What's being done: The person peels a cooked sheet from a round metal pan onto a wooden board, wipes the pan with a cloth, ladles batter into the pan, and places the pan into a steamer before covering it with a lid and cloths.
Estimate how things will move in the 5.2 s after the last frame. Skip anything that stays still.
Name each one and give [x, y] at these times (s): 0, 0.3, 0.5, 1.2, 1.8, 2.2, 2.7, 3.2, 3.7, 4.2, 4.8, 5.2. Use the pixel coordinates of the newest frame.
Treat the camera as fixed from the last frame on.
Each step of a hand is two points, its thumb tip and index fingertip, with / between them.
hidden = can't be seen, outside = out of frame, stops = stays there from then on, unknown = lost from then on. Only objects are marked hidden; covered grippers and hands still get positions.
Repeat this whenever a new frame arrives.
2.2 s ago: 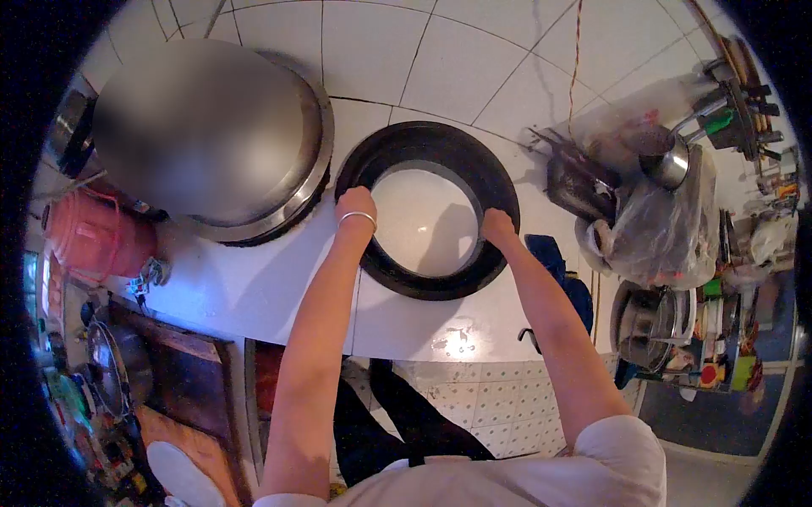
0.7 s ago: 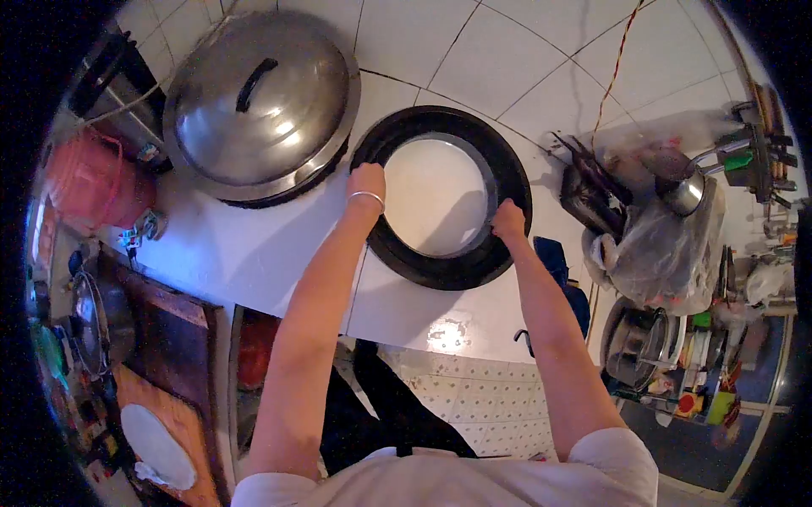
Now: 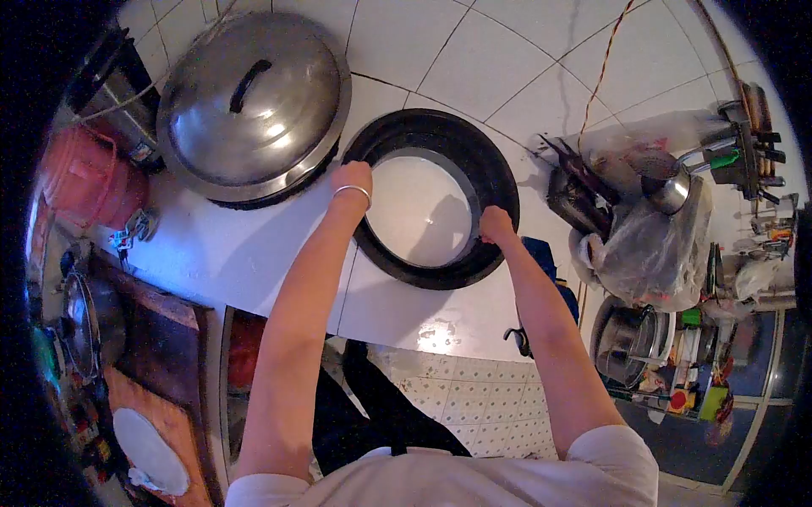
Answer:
round metal pan with batter: [420, 209] [428, 213] [430, 213] [439, 202] [423, 196] [418, 200] [428, 211] [434, 214] [442, 206] [431, 196] [418, 201] [423, 213]
right hand: [486, 219]/[486, 226] [489, 224]/[489, 235] [493, 224]/[496, 234] [502, 219]/[504, 218] [486, 210]/[487, 210] [479, 214]/[479, 218] [487, 228]/[487, 237] [496, 225]/[496, 235] [506, 220]/[508, 218] [498, 212]/[498, 214] [482, 215]/[481, 217] [487, 222]/[486, 232]

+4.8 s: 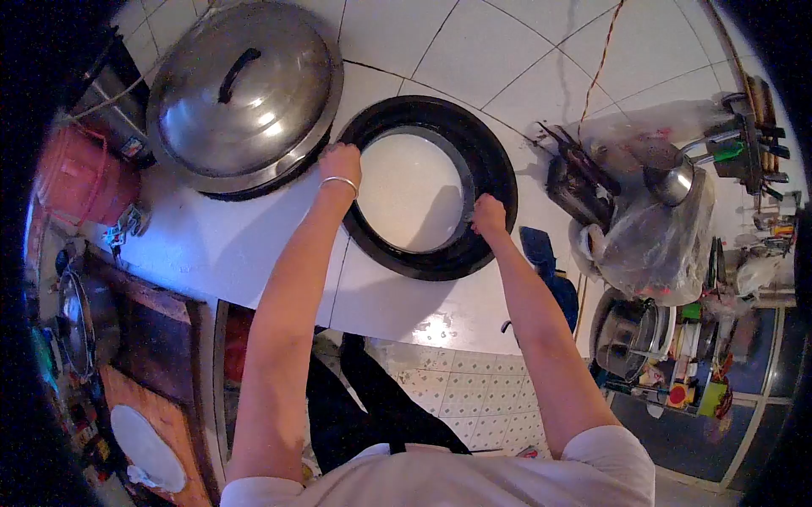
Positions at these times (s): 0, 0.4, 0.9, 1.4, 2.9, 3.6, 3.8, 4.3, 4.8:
round metal pan with batter: [412, 190] [418, 201] [426, 205] [434, 202] [414, 190] [431, 207] [435, 207] [430, 198] [400, 182]
left hand: [349, 159]/[348, 158] [355, 165]/[355, 164] [362, 171]/[363, 167] [366, 178]/[367, 175] [352, 156]/[353, 152] [365, 166]/[363, 165] [368, 167]/[366, 165] [364, 165]/[364, 168] [244, 79]/[230, 64]
right hand: [479, 205]/[478, 206] [484, 212]/[483, 221] [496, 216]/[494, 221] [503, 212]/[502, 216] [475, 208]/[475, 215] [498, 217]/[497, 226] [502, 220]/[502, 227] [494, 221]/[497, 225] [354, 350]/[349, 330]

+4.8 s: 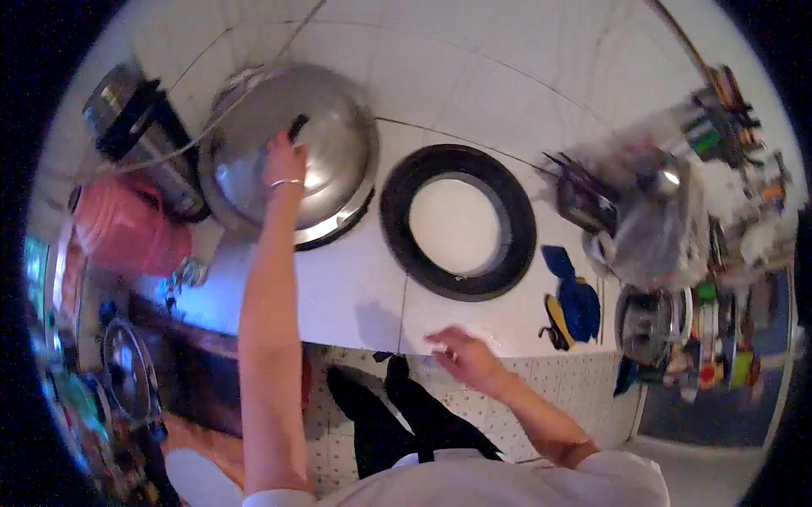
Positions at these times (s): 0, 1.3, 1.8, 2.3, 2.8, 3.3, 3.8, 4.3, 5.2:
large steel lid with black handle: [289, 152] [478, 226] [483, 228] [486, 228] [492, 232] stops
blue cloth: [576, 302] [576, 302] [579, 300] [584, 300] [562, 309] [572, 304] [530, 332] [527, 327] [470, 151]
left hand: [302, 143]/[286, 129] [482, 208]/[475, 209] [485, 210]/[477, 209] [484, 210]/[477, 210] [540, 312]/[548, 306] [603, 284]/[600, 276] [568, 365]/[565, 337] [492, 375]/[500, 360] [401, 178]/[383, 176]
right hand: [439, 357]/[433, 342] [574, 368]/[576, 364] [587, 314]/[589, 309] [588, 315]/[588, 313] [590, 336]/[593, 330] [613, 345]/[610, 345] [579, 307]/[578, 297] [604, 294]/[606, 289] [578, 150]/[581, 151]

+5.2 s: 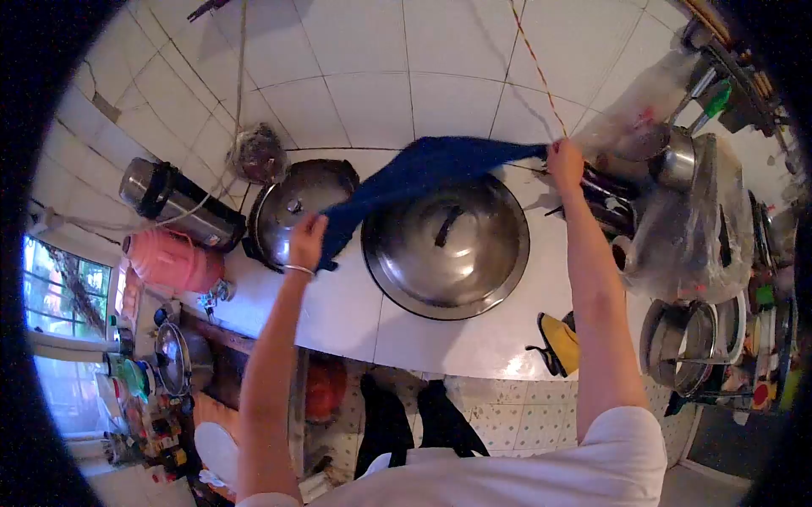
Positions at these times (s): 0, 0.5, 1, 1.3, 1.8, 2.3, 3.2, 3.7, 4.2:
blue cloth: [425, 171] [402, 204] [410, 210] [399, 214] stops
yellow cloth with black trim: [558, 342] [558, 342] [558, 342] [575, 336] [572, 341] [528, 354] [541, 347] [542, 333] [507, 299]
left hand: [327, 218]/[322, 216] [413, 282]/[407, 267] [364, 293]/[363, 276] [377, 299]/[376, 290] [415, 324]/[411, 313] [420, 338]/[416, 330] [492, 374]/[496, 362] [441, 382]/[442, 369] [414, 345]/[413, 337]
right hand: [551, 146]/[557, 146] [536, 181]/[538, 184] [546, 278]/[547, 278] [542, 355]/[552, 346] [544, 365]/[548, 356] [563, 336]/[565, 332] [577, 302]/[581, 289] [645, 273]/[645, 269] [593, 228]/[593, 228]

